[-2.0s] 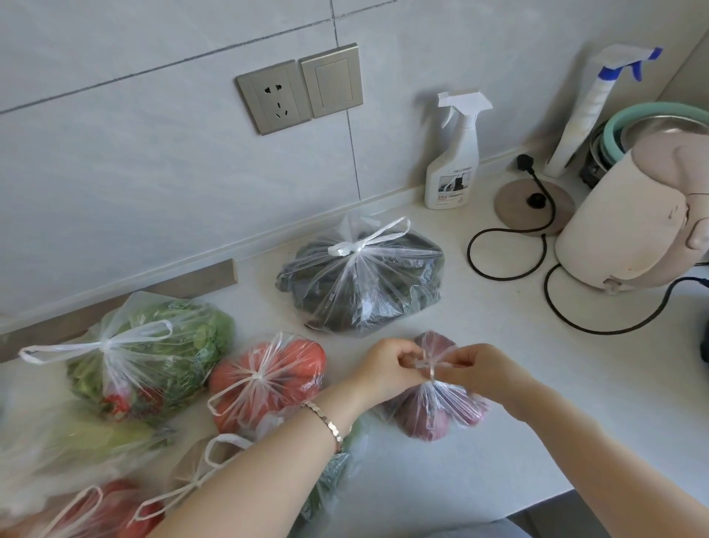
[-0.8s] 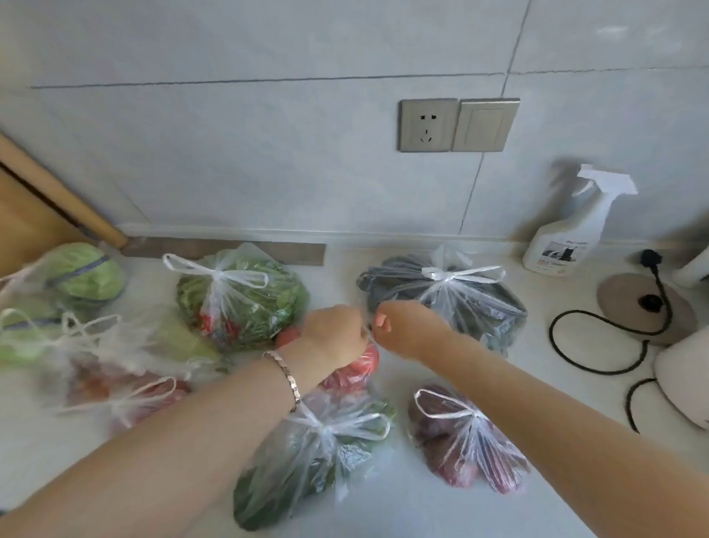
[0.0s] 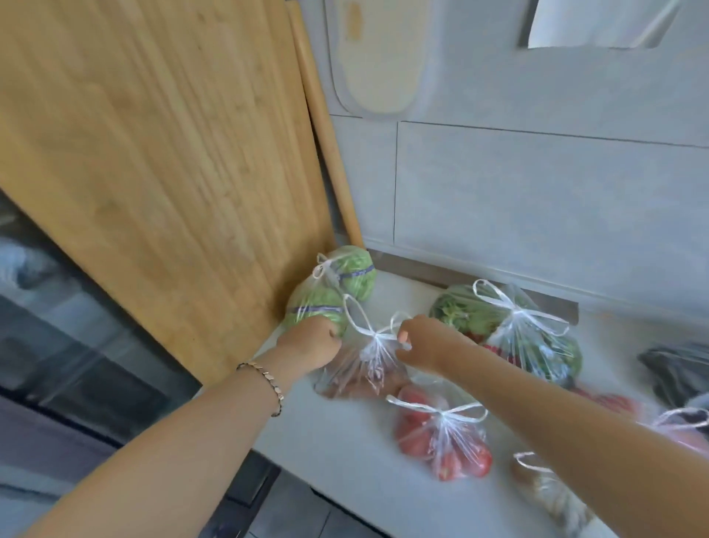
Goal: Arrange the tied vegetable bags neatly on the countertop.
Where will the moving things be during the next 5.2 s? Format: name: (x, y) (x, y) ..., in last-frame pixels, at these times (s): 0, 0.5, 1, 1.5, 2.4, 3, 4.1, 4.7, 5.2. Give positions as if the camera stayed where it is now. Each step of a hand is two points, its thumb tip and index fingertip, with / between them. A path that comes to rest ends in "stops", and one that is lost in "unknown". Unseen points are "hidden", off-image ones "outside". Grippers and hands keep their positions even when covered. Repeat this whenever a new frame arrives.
bag of red tomatoes: (441, 435) (441, 435) (441, 435) (441, 435) (441, 435) (441, 435) (325, 379) (323, 378) (310, 366)
bag of two cabbages: (330, 288) (338, 294) (334, 309) (329, 300) (326, 276) stops
bag of carrots: (363, 364) (363, 364) (354, 355) (389, 305) (376, 292) stops
bag of pale green gourd: (455, 359) (455, 359) (455, 359) (455, 359) (455, 359) (394, 341) (257, 338) (272, 336) (259, 351)
left hand: (330, 337)/(326, 351) (317, 292)/(318, 283) (333, 266)/(330, 266) (327, 250)/(325, 247) (350, 264)/(346, 242) (418, 303)/(424, 290) (247, 325)/(258, 312) (286, 388)/(307, 347) (284, 353)/(285, 328)
right hand: (397, 346)/(396, 335) (374, 344)/(366, 320) (368, 326)/(375, 332) (397, 278)/(394, 275) (403, 290)/(437, 267) (407, 288)/(397, 283) (333, 358)/(327, 364) (320, 355)/(353, 355) (310, 347)/(340, 347)

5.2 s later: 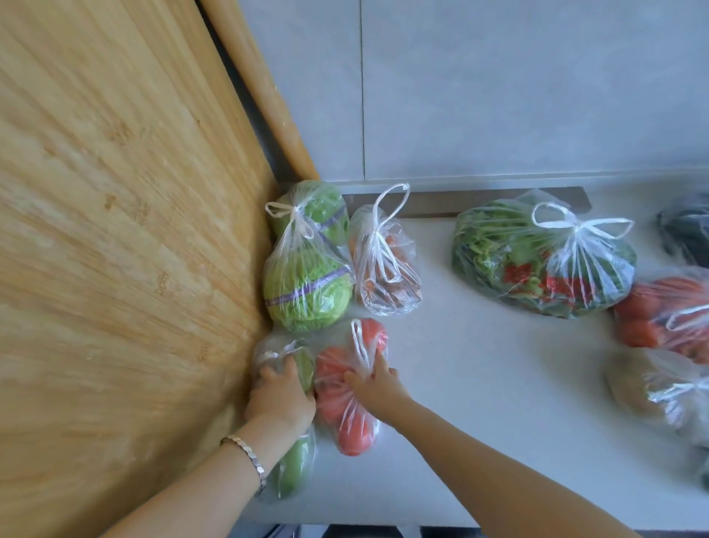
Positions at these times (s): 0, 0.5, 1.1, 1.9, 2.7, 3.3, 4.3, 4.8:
bag of greens and red chilies: (543, 255) (543, 255) (538, 261) (456, 261) (431, 252) stops
bag of bright red tomatoes: (665, 316) (665, 316) (650, 325) (511, 268) (533, 260) (521, 259) stops
bag of red tomatoes: (350, 388) (349, 371) stops
bag of pale green gourd: (286, 416) (274, 404) stops
bag of potatoes: (659, 390) (659, 390) (659, 390) (659, 390) (659, 390) (693, 405) (423, 401) (403, 392)
bag of green cucumbers: outside outside outside outside outside outside (512, 420) (461, 426)
left hand: (312, 392)/(290, 354) (520, 260)/(514, 241) (577, 234)/(567, 221) (463, 178)/(460, 189) (573, 248)/(569, 221) (687, 390)/(676, 377) (427, 376)/(415, 369) (411, 383)/(411, 361)
right hand: (346, 371)/(373, 346) (635, 283)/(623, 270) outside/(701, 289) (559, 228)/(552, 222) (650, 265)/(631, 262) outside (530, 367)/(547, 353) (467, 390)/(455, 381)

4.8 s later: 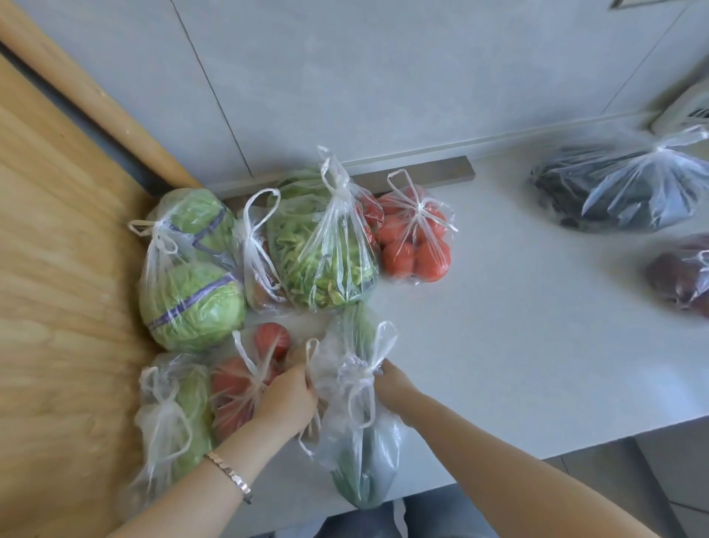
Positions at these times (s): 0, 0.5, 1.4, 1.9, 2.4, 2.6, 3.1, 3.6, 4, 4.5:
bag of red onions: (682, 274) (682, 274) (696, 290) (540, 334) (462, 354) (449, 357) stops
large bag of dark vegetables: (618, 183) (618, 183) (618, 183) (618, 183) (618, 183) (618, 183) (616, 186) (614, 189) (593, 256) (513, 274)
bag of potatoes: (305, 388) (306, 362) hidden hidden hidden hidden hidden hidden hidden hidden
bag of green cucumbers: (360, 408) (376, 409) (366, 358) stops
left hand: (308, 377)/(311, 354) (383, 379)/(382, 343) (514, 277)/(515, 284) (427, 292)/(428, 298) (473, 303)/(463, 277) (503, 333)/(469, 291) (478, 303)/(455, 289) (473, 254)/(474, 255) (445, 257)/(439, 225) (435, 269)/(426, 240)
right hand: (366, 372)/(361, 365) (486, 336)/(473, 338) outside/(702, 253) (574, 297)/(557, 299) (485, 297)/(468, 303) (572, 246)/(547, 244) (646, 171)/(631, 137) (651, 162)/(643, 172) (619, 195)/(601, 195) (517, 211)/(514, 230)

